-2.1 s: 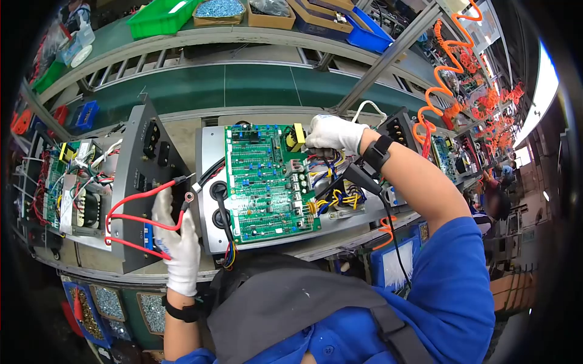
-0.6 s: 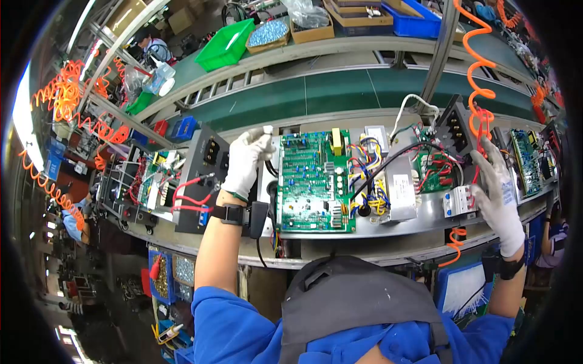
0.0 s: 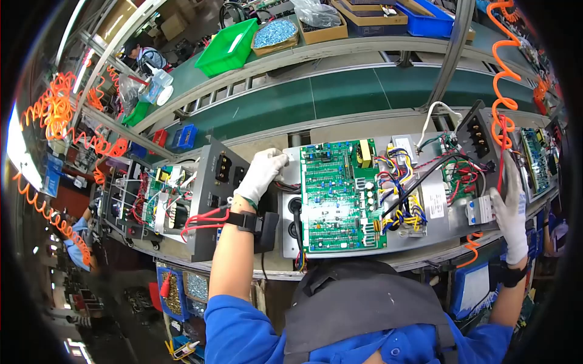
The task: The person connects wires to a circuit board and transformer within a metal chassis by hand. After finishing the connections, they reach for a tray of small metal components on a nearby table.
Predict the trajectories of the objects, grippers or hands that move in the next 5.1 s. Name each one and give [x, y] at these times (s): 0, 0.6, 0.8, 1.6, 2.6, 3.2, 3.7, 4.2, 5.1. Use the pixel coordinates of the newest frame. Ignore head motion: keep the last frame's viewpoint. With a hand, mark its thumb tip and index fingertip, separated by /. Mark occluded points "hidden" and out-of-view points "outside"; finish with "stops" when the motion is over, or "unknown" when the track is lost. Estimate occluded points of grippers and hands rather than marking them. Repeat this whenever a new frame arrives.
black and red wire bundle with white connector: [281, 182] [291, 169] [292, 169] [283, 157] [284, 174] hidden hidden hidden [284, 154]
left hand: [284, 155]/[283, 162] [299, 150]/[292, 156] [298, 147]/[291, 153] [274, 131]/[282, 132] [302, 156]/[291, 160] [301, 155]/[293, 157] [239, 299]/[240, 290] [87, 272]/[91, 267] [287, 159]/[284, 162]
right hand: [499, 193]/[507, 154] [505, 199]/[508, 164] [506, 201]/[510, 169] [504, 191]/[508, 157] [506, 194]/[509, 162] [504, 186]/[509, 160] [487, 183]/[501, 156] [476, 158]/[484, 133] [499, 173]/[503, 155]

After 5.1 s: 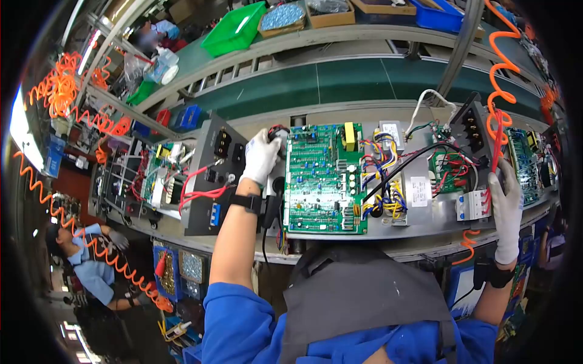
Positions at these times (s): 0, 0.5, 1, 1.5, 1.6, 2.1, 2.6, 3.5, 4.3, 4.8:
black and red wire bundle with white connector: [275, 135] [277, 149] [277, 149] [277, 149] [277, 149] [277, 149] [277, 149] [277, 149] [277, 149] hidden
multicolored wire bundle with white connector: [281, 237] [281, 237] [243, 241] [247, 236] [248, 235] [253, 230] [241, 198] [249, 207] [297, 186] hidden
left hand: [278, 139]/[275, 143] [258, 237]/[258, 234] [240, 255]/[262, 254] [224, 281]/[209, 230] [224, 297]/[229, 241] [268, 252]/[274, 247] [282, 212]/[271, 218] [283, 216]/[280, 220] unknown
right hand: [494, 176]/[500, 158] [497, 170]/[504, 155] [299, 278]/[294, 237] [259, 295]/[252, 271] [241, 293]/[228, 277] [379, 223]/[384, 145] [514, 210]/[529, 188] [480, 172]/[497, 136] unknown

